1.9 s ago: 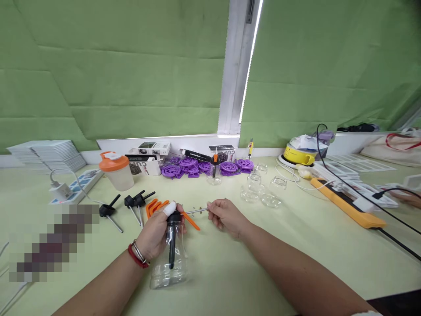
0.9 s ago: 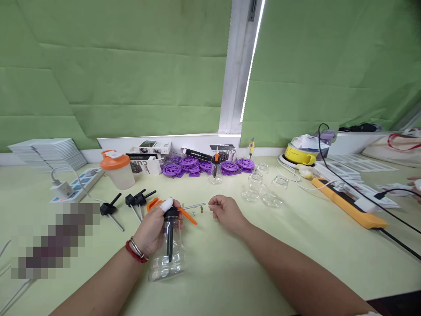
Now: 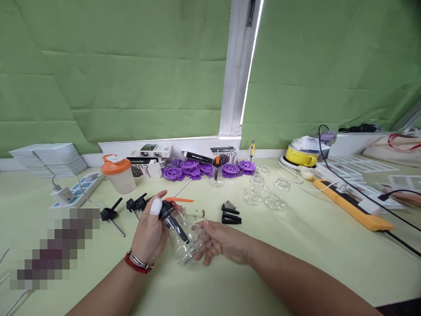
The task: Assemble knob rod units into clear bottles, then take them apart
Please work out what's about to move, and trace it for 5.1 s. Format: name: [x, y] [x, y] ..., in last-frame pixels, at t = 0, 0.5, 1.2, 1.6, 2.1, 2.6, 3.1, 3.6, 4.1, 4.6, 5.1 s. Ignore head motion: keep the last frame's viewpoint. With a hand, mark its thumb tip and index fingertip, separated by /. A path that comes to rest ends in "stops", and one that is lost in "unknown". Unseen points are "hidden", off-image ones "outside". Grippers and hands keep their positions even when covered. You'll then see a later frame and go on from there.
clear bottle: [184, 239] [198, 225] [196, 217] [197, 223] [200, 221] [285, 213] [272, 213] [262, 203] stops
black knob with metal rod: [165, 209] [170, 219] [167, 217] [169, 218] [171, 218] [162, 209] [166, 213] [168, 215] [182, 223] [190, 230] [187, 226]
orange lever: [179, 200] [177, 198] [171, 195] [175, 197] [176, 198] [161, 189] [167, 193] [170, 194] [188, 208] [195, 252] [193, 249]
black plastic tube: [180, 232] [194, 224] [192, 216] [193, 222] [194, 222] [184, 200] [188, 204] [190, 206] [202, 222] [204, 229] [202, 226]
left hand: [162, 197]/[167, 192] [172, 203]/[173, 216] [169, 202]/[173, 214] [172, 201]/[173, 216] [169, 203]/[173, 214] [160, 197]/[164, 209] [168, 200]/[170, 207] [169, 200]/[172, 209] [175, 209]/[179, 216] [197, 236]/[192, 239] [195, 235]/[187, 242]
right hand: [201, 221]/[195, 233] [202, 243]/[201, 214] [211, 222]/[203, 203] [209, 240]/[195, 241] [207, 230]/[204, 205] [277, 225]/[290, 207] [268, 226]/[277, 209] [259, 213]/[276, 192] [208, 222]/[198, 216] [206, 232]/[206, 222] [200, 229]/[200, 221]

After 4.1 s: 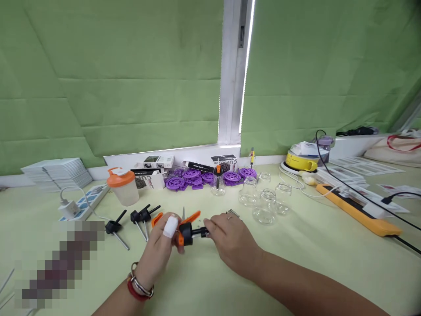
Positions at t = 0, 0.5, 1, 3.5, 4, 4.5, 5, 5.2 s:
black knob with metal rod: [185, 233] [194, 240] [191, 237] [187, 236] stops
orange lever: [191, 218] [199, 264] [198, 261] [193, 258] stops
left hand: [178, 220]/[183, 226] [201, 247]/[196, 250] [199, 246]/[191, 254] [195, 244]/[186, 249] stops
right hand: [211, 232]/[202, 226] [210, 243]/[209, 232] [204, 240]/[203, 231] [201, 239]/[202, 233] stops

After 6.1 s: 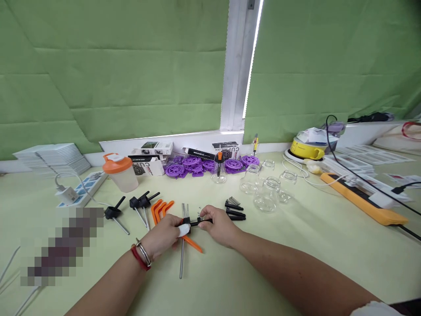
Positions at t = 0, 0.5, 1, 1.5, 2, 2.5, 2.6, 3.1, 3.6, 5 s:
black knob with metal rod: [186, 221] [185, 222] [186, 235] [194, 242] [193, 240] [191, 236] [190, 235] hidden hidden [174, 239]
orange lever: [193, 243] [191, 244] [194, 259] [199, 262] [197, 261] [190, 263] [191, 260] [185, 245] stops
black plastic tube: [205, 220] [204, 220] [210, 229] [219, 235] [217, 234] [219, 230] [221, 227] [222, 221] [221, 225] hidden
left hand: [193, 229]/[185, 236] [188, 227]/[179, 237] [191, 246]/[183, 250] [200, 219]/[205, 221] [200, 215]/[204, 219] [188, 239]/[200, 240] [187, 237]/[200, 237] [210, 231]/[210, 231] [213, 228]/[212, 233] [187, 203]/[188, 207]
right hand: [200, 225]/[201, 219] [200, 225]/[202, 221] [207, 234]/[209, 232] [219, 240]/[219, 239] [217, 240]/[218, 238] [219, 235]/[220, 234] [219, 232]/[220, 232] [225, 225]/[219, 224] [225, 227]/[220, 229] [203, 213]/[201, 214]

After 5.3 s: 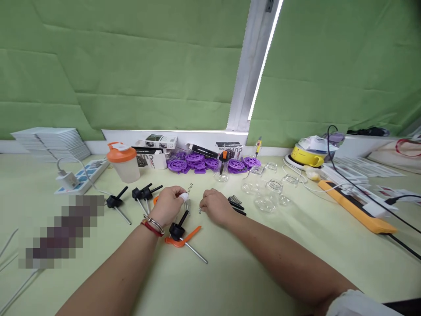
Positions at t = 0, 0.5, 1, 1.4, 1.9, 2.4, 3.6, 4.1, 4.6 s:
black knob with metal rod: [176, 231] [176, 231] hidden hidden hidden hidden [190, 234] [207, 229] [207, 234]
orange lever: [188, 238] [188, 238] hidden hidden hidden hidden [198, 242] [214, 247] [215, 254]
small metal spring: [189, 188] [200, 197] [241, 195] [238, 198] [236, 198] hidden hidden hidden hidden
left hand: [189, 196]/[189, 199] [192, 202]/[196, 206] [209, 211]/[216, 211] [230, 213]/[236, 204] [233, 218]/[236, 213] [233, 219]/[237, 210] [191, 244]/[195, 228] [202, 236]/[206, 219] [205, 240]/[206, 235]
right hand: [203, 208]/[201, 210] [206, 199]/[204, 202] [246, 194]/[244, 197] [243, 201]/[242, 202] [240, 196]/[237, 198] [236, 201]/[232, 202] [211, 235]/[205, 217] [211, 229]/[209, 223] [214, 232]/[209, 224]

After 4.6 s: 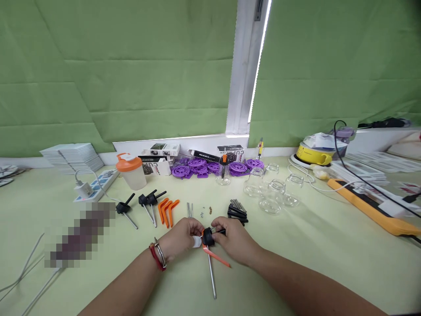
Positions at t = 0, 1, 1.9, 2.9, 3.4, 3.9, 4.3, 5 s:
black knob with metal rod: [209, 237] [213, 239] [218, 237] [221, 226] [228, 215] [227, 219] [227, 219] [211, 237]
orange lever: [216, 256] [225, 269] [222, 263] [206, 280] [150, 196] [169, 198] [170, 202] [160, 207]
left hand: [206, 243]/[207, 238] [174, 214]/[176, 219] [184, 214]/[185, 213] [207, 261]/[204, 253] [159, 201]/[160, 195] [165, 202]/[169, 198] [169, 201]/[171, 202] [213, 250]/[212, 217]
right hand: [215, 234]/[211, 227] [204, 243]/[206, 235] [207, 246]/[209, 230] [214, 229]/[217, 220] [222, 214]/[226, 207] [220, 221]/[222, 214] [220, 222]/[221, 215] [221, 244]/[211, 221]

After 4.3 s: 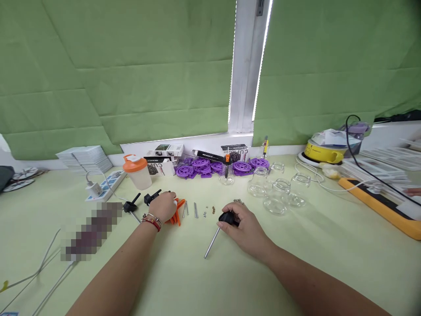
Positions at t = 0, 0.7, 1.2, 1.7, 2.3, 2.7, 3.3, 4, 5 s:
black knob with metal rod: [227, 219] [210, 236] [130, 194] [139, 196] stops
orange lever: [174, 202] [163, 206] stops
clear bottle with black and orange sprayer: [226, 173] [226, 173] [226, 173] [226, 173] [226, 173] [226, 171] [202, 223] [181, 255] [179, 251]
left hand: [173, 201]/[175, 202] [213, 249]/[213, 217] [140, 195]/[134, 203] [147, 197]/[139, 204] [148, 195]/[142, 200] [166, 197]/[160, 194] [202, 211]/[198, 181] [190, 212]/[194, 210] [188, 209]/[192, 209]
right hand: [222, 222]/[223, 215] [222, 244]/[211, 221] [216, 250]/[202, 231] [217, 248]/[204, 232] [224, 180]/[222, 162] [224, 168]/[223, 157] [195, 212]/[194, 188] [214, 194]/[219, 209] [212, 199]/[215, 204]

